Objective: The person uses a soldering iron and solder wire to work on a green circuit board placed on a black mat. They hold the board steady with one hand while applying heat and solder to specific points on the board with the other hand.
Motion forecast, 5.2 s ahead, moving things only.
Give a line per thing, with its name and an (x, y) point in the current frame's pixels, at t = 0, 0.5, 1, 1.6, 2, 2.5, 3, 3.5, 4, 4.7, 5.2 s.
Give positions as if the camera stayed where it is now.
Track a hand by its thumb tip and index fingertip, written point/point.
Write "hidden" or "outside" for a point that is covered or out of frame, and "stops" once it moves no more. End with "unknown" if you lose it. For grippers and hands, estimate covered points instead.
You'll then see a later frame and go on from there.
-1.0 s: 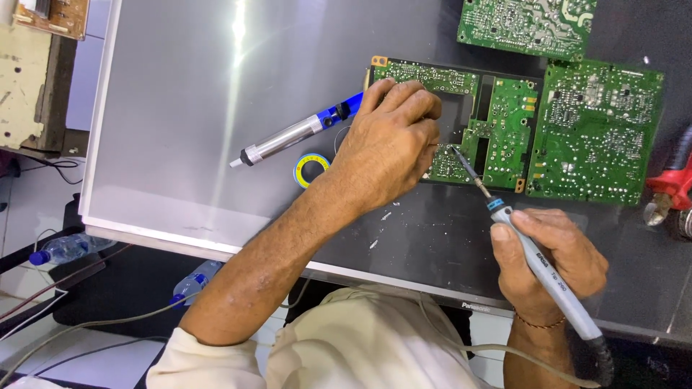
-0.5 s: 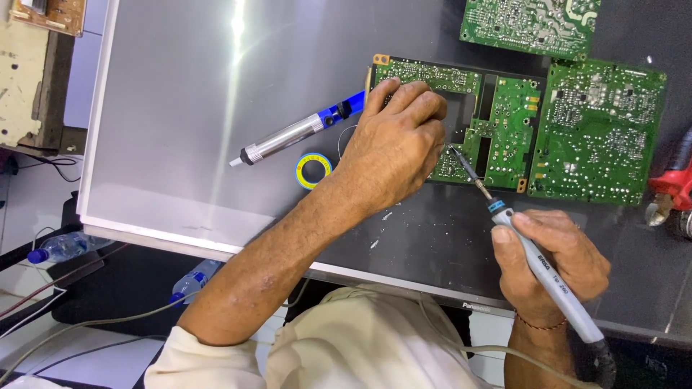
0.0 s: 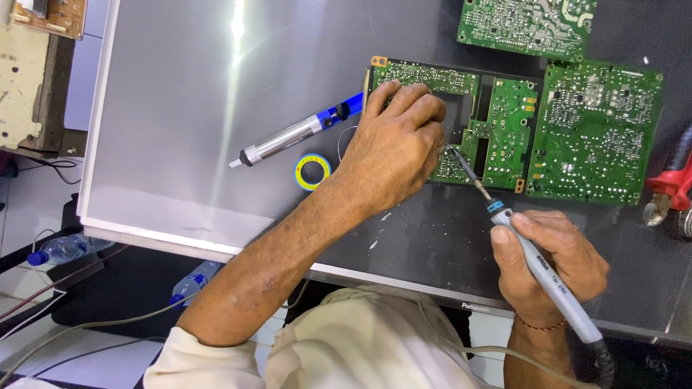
grey-blue soldering iron: (532, 255) (530, 255) (528, 256) (529, 257) (528, 256) (527, 255) (529, 258) (518, 257) stops
thin solder wire: (446, 146) (445, 147) (444, 146) (449, 130) (446, 128) (443, 141) (435, 141) stops
left hand: (443, 138)/(432, 140) (443, 140)/(434, 138) (442, 139)/(433, 138) (439, 126)/(434, 126) (437, 120)/(427, 118) (427, 131)/(431, 132) (416, 129)/(419, 132) (425, 136)/(414, 139) stops
right hand: (499, 228)/(518, 222) (498, 226)/(515, 222) (496, 228)/(511, 221) (497, 227)/(513, 221) (496, 226)/(512, 222) (495, 227)/(512, 222) (497, 229)/(514, 224) (486, 230)/(503, 226) stops

